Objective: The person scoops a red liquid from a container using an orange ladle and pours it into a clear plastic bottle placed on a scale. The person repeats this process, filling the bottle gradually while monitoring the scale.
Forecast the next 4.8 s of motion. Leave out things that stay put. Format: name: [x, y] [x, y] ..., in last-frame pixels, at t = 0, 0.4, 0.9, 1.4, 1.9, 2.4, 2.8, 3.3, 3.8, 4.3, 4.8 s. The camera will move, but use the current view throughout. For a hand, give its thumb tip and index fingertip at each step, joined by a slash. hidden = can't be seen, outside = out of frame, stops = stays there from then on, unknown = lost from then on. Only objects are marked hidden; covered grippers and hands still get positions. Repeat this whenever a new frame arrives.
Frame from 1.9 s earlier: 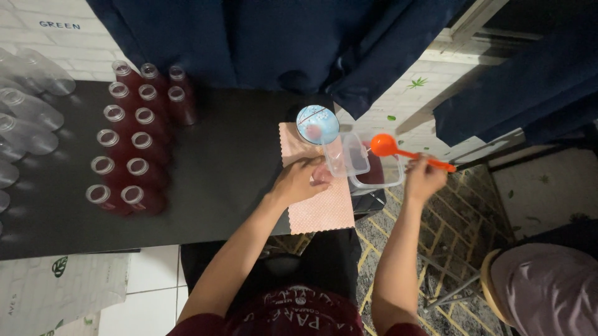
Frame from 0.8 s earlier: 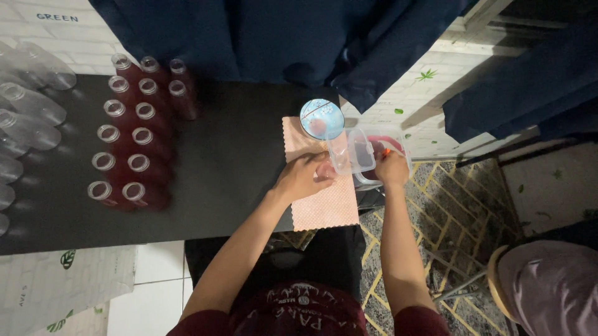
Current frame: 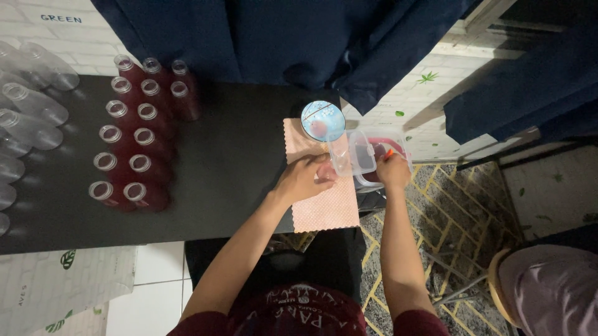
orange plastic ladle: [388, 154] [384, 153] [389, 152] [407, 152] [415, 159] [432, 162] [443, 162] [417, 164] [413, 164] [425, 147] [385, 153]
right hand: [382, 158]/[387, 164] [387, 152]/[387, 160] [400, 154]/[393, 157] [421, 153]/[415, 153] [429, 163]/[424, 163] [451, 170]/[447, 170] [465, 173]/[459, 171] [440, 172]/[434, 171] [435, 178]/[431, 170] [440, 148]/[435, 149] [377, 155]/[378, 159]

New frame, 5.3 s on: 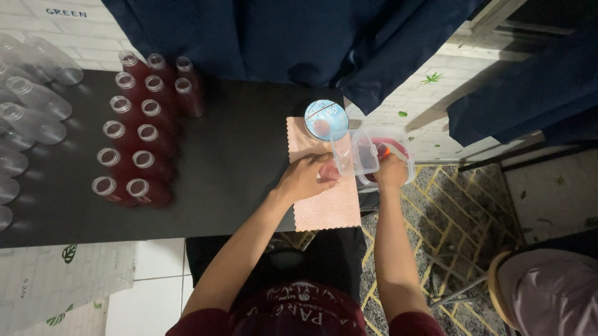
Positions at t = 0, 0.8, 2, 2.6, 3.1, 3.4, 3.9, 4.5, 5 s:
orange plastic ladle: [382, 150] [383, 152] [390, 157] [396, 163] [405, 171] [418, 174] [452, 170] [440, 166] [418, 164]
right hand: [378, 158]/[383, 162] [375, 157]/[380, 164] [395, 157]/[393, 161] [410, 163]/[403, 167] [418, 175]/[410, 180] [431, 177]/[424, 183] [467, 175]/[465, 180] [462, 173]/[450, 172] [442, 172]/[436, 170]

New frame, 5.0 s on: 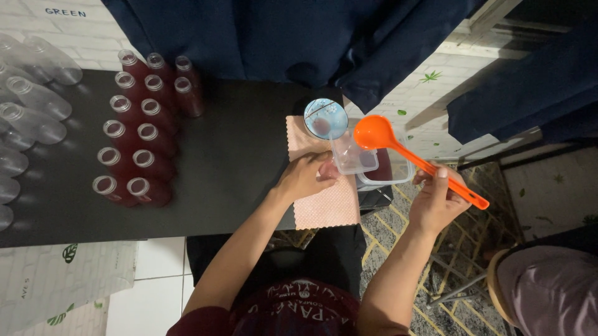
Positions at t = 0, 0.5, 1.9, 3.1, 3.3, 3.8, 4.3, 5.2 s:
orange plastic ladle: [417, 161] [413, 161] [383, 149] [388, 151] [391, 152] [397, 152] [406, 158] [418, 171]
right hand: [440, 169]/[435, 167] [435, 173]/[433, 170] [373, 158]/[378, 164] [394, 152]/[393, 158] [402, 152]/[396, 159] [410, 154]/[402, 156] [417, 161]/[410, 163] [435, 178]/[431, 182]

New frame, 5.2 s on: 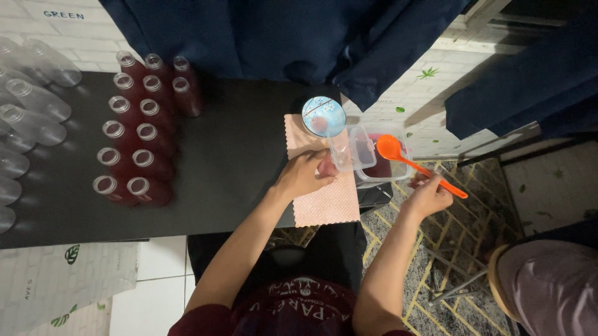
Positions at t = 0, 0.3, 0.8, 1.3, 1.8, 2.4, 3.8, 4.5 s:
orange plastic ladle: [417, 167] [433, 165] [435, 163] [412, 162] [409, 164] [424, 141] [383, 148] [385, 149]
right hand: [434, 174]/[430, 178] [449, 172]/[445, 175] [456, 169]/[448, 170] [435, 170]/[427, 167] [433, 177]/[429, 172] [440, 137]/[435, 141] [383, 149]/[383, 155] [380, 149]/[380, 154]

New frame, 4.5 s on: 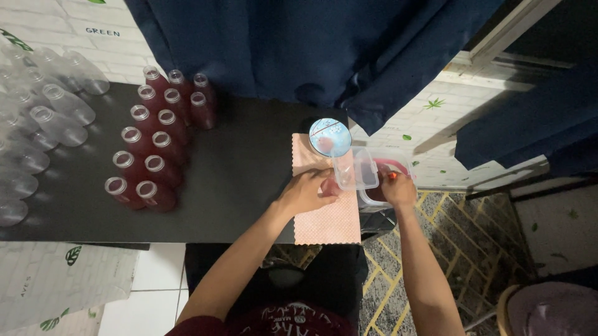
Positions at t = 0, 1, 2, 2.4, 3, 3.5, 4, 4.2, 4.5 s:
orange plastic ladle: [391, 175] [393, 177] [401, 175] [406, 176] [410, 185] [416, 194] [438, 195] [445, 195] [451, 191]
right hand: [385, 175]/[386, 180] [380, 175]/[383, 180] [411, 175]/[408, 178] [418, 178]/[413, 179] [420, 190]/[415, 189] [429, 199]/[424, 196] [454, 203]/[450, 203] [463, 202]/[459, 204] [469, 197]/[462, 195]

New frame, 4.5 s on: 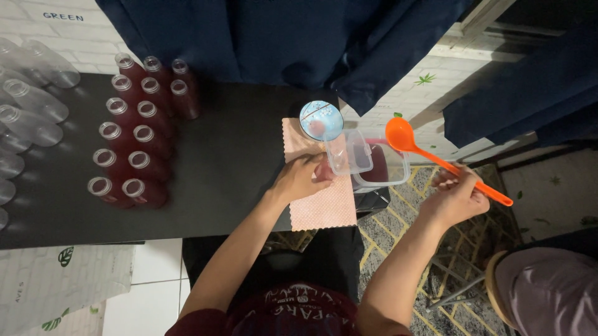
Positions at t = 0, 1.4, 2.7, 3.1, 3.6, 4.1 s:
orange plastic ladle: [444, 164] [404, 164] [382, 153] [380, 153] [377, 157] [387, 154]
right hand: [462, 169]/[456, 168] [426, 173]/[422, 167] [371, 155]/[372, 155] [374, 160]/[380, 162] [365, 161]/[367, 161] [379, 154]/[384, 163]

